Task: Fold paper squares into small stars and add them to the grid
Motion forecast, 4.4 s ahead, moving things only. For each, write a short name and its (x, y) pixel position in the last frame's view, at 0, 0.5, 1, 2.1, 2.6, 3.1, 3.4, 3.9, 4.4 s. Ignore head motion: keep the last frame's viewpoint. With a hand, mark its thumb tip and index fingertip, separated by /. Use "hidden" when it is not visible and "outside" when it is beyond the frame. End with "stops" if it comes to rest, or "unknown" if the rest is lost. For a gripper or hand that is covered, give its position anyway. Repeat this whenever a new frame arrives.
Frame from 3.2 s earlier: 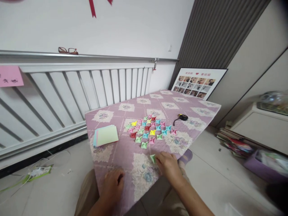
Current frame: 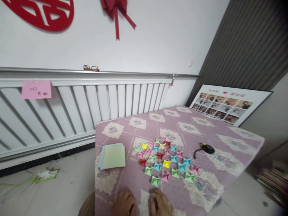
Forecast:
light green paper square: (114, 157) (114, 157) (114, 155) (127, 209) outside outside outside (126, 212) (127, 211)
left hand: (129, 206)/(134, 205) (114, 167)/(118, 159) (114, 162)/(116, 162) (116, 204)/(122, 200) (116, 211)/(120, 208) (106, 214)/(110, 196) outside/(115, 205) outside (112, 213)/outside

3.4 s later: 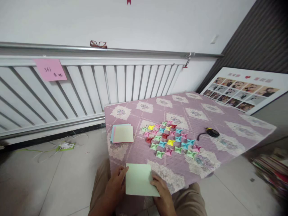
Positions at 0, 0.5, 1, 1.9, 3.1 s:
light green paper square: (141, 180) (137, 173) stops
left hand: (123, 181)/(128, 168) (125, 180)/(127, 182) (126, 173)/(124, 178) (126, 172)/(125, 176) (131, 176)/(136, 174)
right hand: (154, 188)/(150, 183) (150, 185)/(148, 184) (149, 173)/(149, 172) (148, 171)/(150, 168) (149, 173)/(149, 168)

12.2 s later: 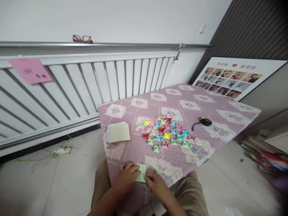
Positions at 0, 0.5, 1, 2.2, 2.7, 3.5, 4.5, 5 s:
left hand: (135, 176)/(142, 173) (135, 176)/(142, 173) (136, 176)/(141, 174) (131, 177)/(140, 172) (134, 178)/(141, 171) (131, 180)/(137, 168) (134, 191)/(139, 179) (137, 192)/(139, 179)
right hand: (146, 177)/(147, 182) (146, 178)/(146, 183) (140, 184)/(136, 181) (145, 190)/(141, 180) (139, 189)/(136, 181) stops

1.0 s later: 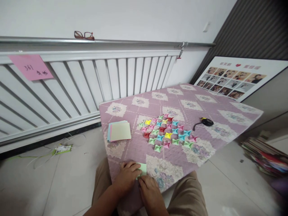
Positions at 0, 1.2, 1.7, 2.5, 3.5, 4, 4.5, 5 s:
left hand: (137, 175)/(142, 173) (132, 176)/(140, 171) (135, 176)/(141, 170) (132, 179)/(137, 166) (135, 189)/(140, 178) (138, 190)/(140, 178) (134, 188)/(136, 176) (131, 188)/(136, 178)
right hand: (141, 182)/(137, 179) (145, 188)/(142, 178) (140, 188)/(137, 180) stops

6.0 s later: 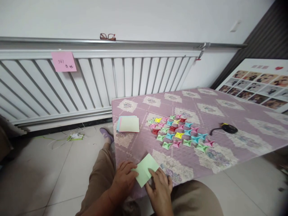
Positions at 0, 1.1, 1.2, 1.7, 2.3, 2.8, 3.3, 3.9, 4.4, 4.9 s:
left hand: (132, 174)/(138, 176) (126, 175)/(133, 173) (127, 177)/(135, 171) (128, 173)/(130, 173) (131, 168)/(128, 170) (131, 167)/(128, 168) (131, 167)/(128, 167) (130, 166)/(128, 165) (133, 172)/(140, 170) (134, 174)/(139, 172)
right hand: (148, 181)/(149, 171) (143, 182)/(138, 176) (143, 182)/(138, 176) (143, 177)/(143, 179) (143, 174)/(145, 179) (144, 173)/(145, 178) (143, 173)/(145, 179) (143, 173)/(145, 179) (144, 174)/(146, 179) (147, 176)/(147, 181)

